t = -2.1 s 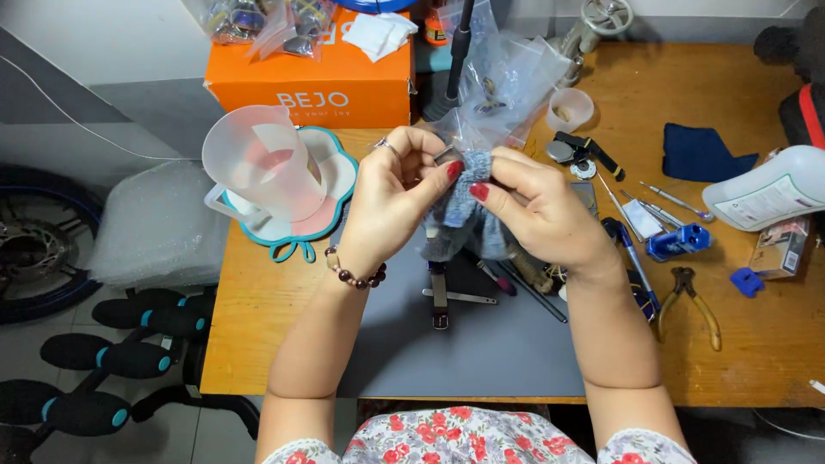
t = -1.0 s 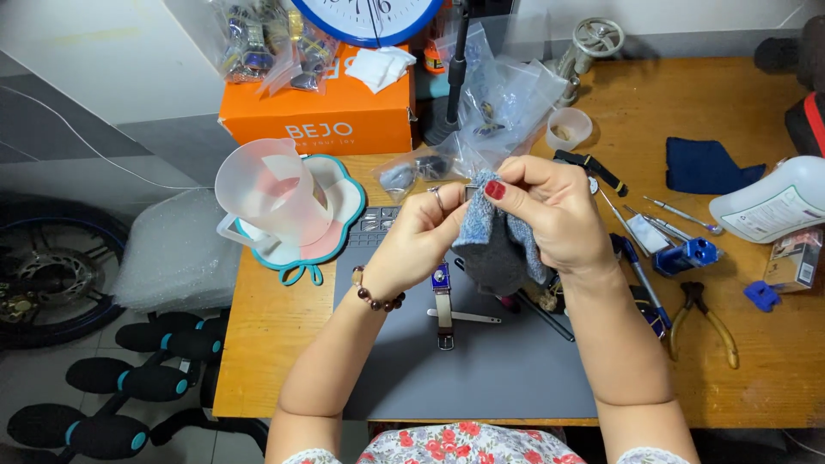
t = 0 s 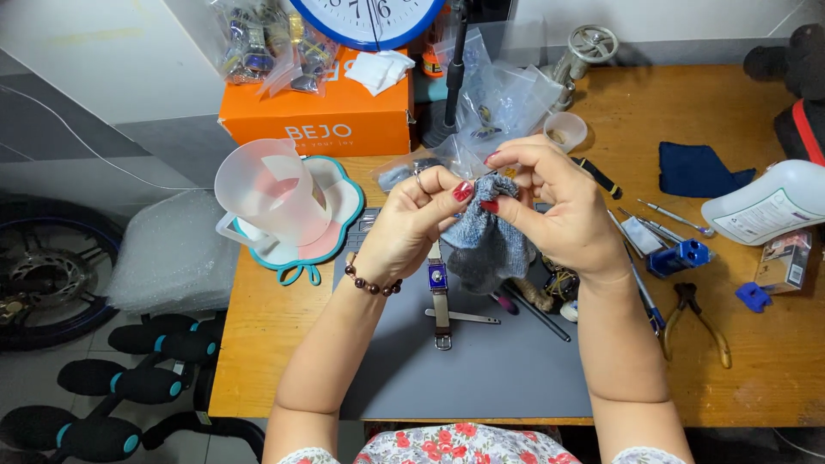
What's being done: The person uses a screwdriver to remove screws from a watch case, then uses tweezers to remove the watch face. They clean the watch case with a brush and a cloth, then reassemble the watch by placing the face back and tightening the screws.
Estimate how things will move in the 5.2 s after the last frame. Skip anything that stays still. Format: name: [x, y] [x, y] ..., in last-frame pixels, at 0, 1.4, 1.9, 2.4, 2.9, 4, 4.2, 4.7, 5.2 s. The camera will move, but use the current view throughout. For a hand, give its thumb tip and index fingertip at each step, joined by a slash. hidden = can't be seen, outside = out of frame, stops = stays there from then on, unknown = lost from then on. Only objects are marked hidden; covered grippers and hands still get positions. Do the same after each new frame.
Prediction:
blue-gray knit glove used as a cloth: [487, 235] [514, 236] [501, 233] [507, 217] [502, 231] [561, 205] [531, 229] [526, 221] [505, 237]
left hand: [466, 189]/[469, 191] [487, 215]/[499, 186] [479, 206]/[493, 179] [491, 207]/[500, 178] [479, 193]/[488, 171] [490, 202]/[491, 179] [492, 210]/[500, 193] [482, 199]/[490, 185] [467, 208]/[478, 161]
right hand: [486, 199]/[494, 160] [501, 191]/[501, 171] [497, 188]/[490, 172] [497, 200]/[494, 177] [495, 179]/[487, 173] [571, 157]/[571, 140] [500, 190]/[496, 182] [513, 175]/[500, 168] [491, 199]/[484, 177]

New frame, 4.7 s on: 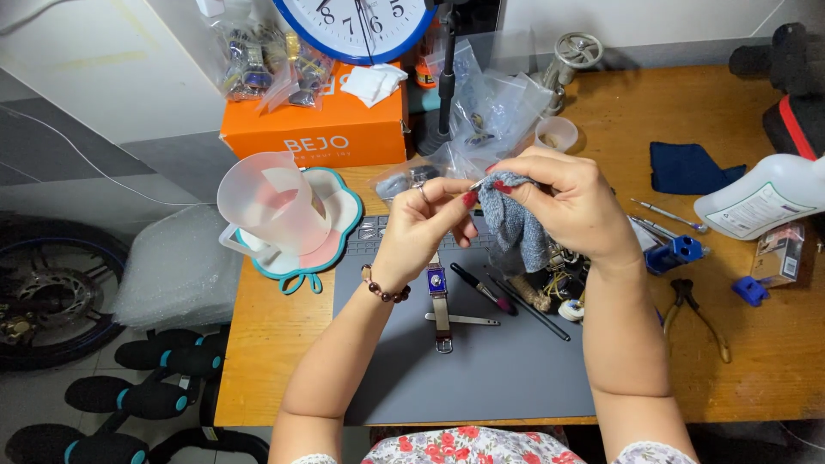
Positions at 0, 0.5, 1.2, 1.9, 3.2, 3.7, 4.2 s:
blue-gray knit glove used as a cloth: [511, 219] [491, 236] [471, 230] outside [752, 318] stops
rectangular metal watch case back: [476, 187] [465, 190] [449, 195] [431, 218] hidden hidden [430, 276]
left hand: [471, 201]/[479, 187] [457, 210]/[466, 165] [454, 212]/[449, 181] [433, 232]/[431, 197] [395, 256]/[400, 252] [406, 268]/[407, 261] [403, 271]/[405, 265]
right hand: [497, 177]/[485, 170] [478, 200]/[471, 179] [538, 174]/[542, 146] outside [435, 270]/[427, 266] stops

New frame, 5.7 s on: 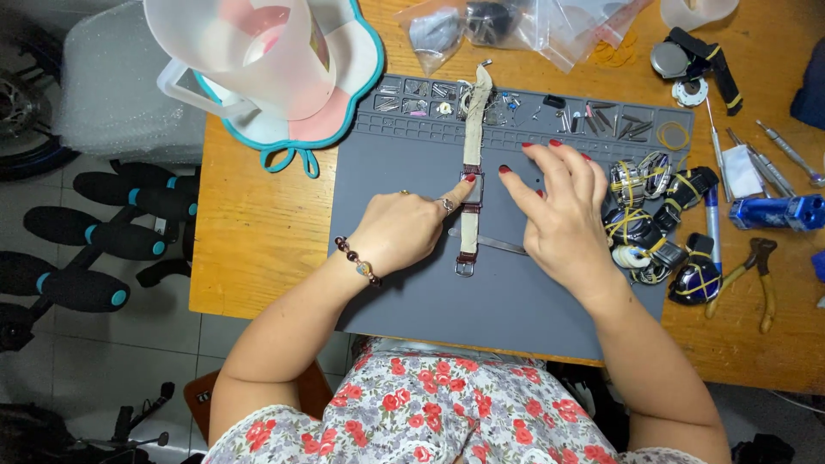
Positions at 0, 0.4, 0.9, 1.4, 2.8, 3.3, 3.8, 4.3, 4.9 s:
rectangular metal watch case back: [473, 189] [473, 189] [473, 189] [464, 171] [497, 207] [504, 209] stops
wristwatch with leather strap: [472, 189] [472, 189] [472, 189] [459, 169] [493, 205] [499, 208] stops
pointed tool with twine-wrapped handle: [583, 216] [583, 216] [583, 216] [583, 216] [583, 216] [576, 207] [608, 185] [542, 196] [535, 201]
left hand: [432, 223]/[461, 184] [438, 222]/[459, 186] [479, 195]/[460, 177] [466, 166]/[456, 147] [501, 200]/[509, 187] [505, 204]/[520, 193] [493, 208]/[509, 188] [497, 209]/[504, 186] [494, 212]/[508, 197]
right hand: [545, 197]/[503, 176] [516, 219]/[482, 202] [511, 235]/[489, 209] [573, 204]/[552, 176] [612, 188]/[599, 175] [602, 194]/[603, 179] [621, 185]/[629, 159] [548, 204]/[551, 192] [539, 210]/[546, 197]

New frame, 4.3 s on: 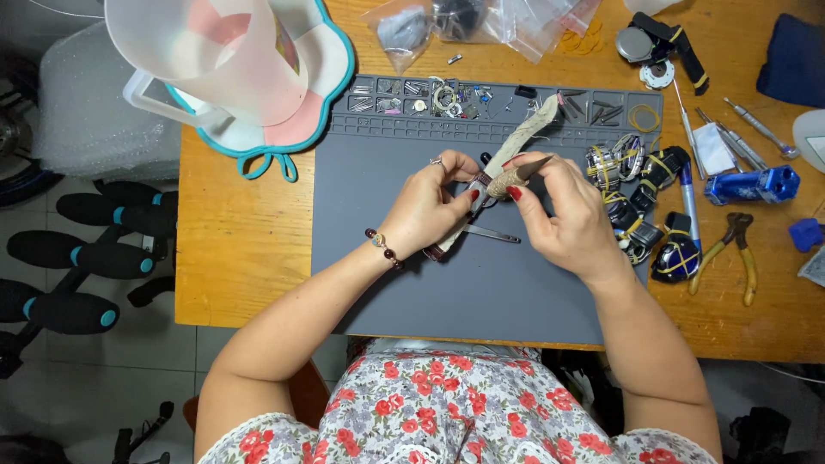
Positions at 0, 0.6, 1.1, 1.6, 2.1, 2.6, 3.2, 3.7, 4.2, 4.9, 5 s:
rectangular metal watch case back: [478, 195] [477, 199] [481, 193] [479, 190] [482, 187] [487, 219] [475, 195] [474, 191] stops
wristwatch with leather strap: [478, 195] [477, 199] [481, 193] [480, 190] [482, 187] [487, 219] [476, 196] [475, 192] stops
pointed tool with twine-wrapped handle: [513, 179] [507, 184] [529, 190] [506, 198] [582, 181] [550, 193] [520, 203] [559, 171] [525, 193] [512, 191] [522, 182]
left hand: [471, 196]/[476, 173] [468, 198]/[480, 183] [470, 197]/[486, 172] [472, 198]/[485, 171] [472, 197]/[490, 162] [476, 216]/[490, 180] [470, 194]/[474, 171] [464, 197]/[472, 172] [466, 193]/[473, 166] stops
right hand: [514, 183]/[517, 171] [507, 190]/[513, 177] [530, 197]/[537, 177] [504, 205]/[506, 185] [573, 187]/[573, 163] [506, 232]/[509, 206] [499, 212]/[512, 197] [548, 177]/[553, 159] [517, 199]/[516, 180] [502, 197]/[502, 181] [513, 188]/[512, 172]

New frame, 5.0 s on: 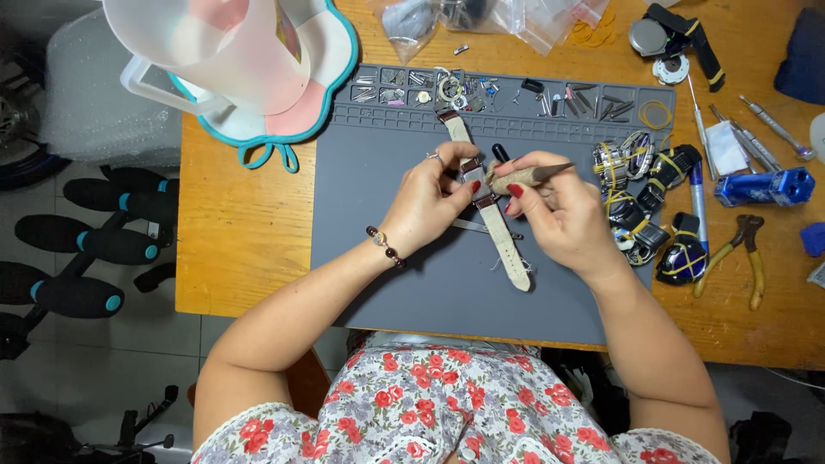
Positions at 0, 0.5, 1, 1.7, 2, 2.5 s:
pointed tool with twine-wrapped handle: [526, 177] [575, 159] [567, 158] [536, 179] [544, 172] [556, 155]
left hand: [471, 186]/[474, 154] [471, 189]/[486, 154] [484, 197]/[505, 164] [480, 199]/[492, 159] [482, 199]/[493, 159] [478, 197]/[486, 148]
right hand: [516, 182]/[516, 166] [562, 163]/[569, 146] [549, 164]/[561, 144] [522, 181]/[531, 162] [525, 178]/[533, 156] [548, 173]/[575, 143]

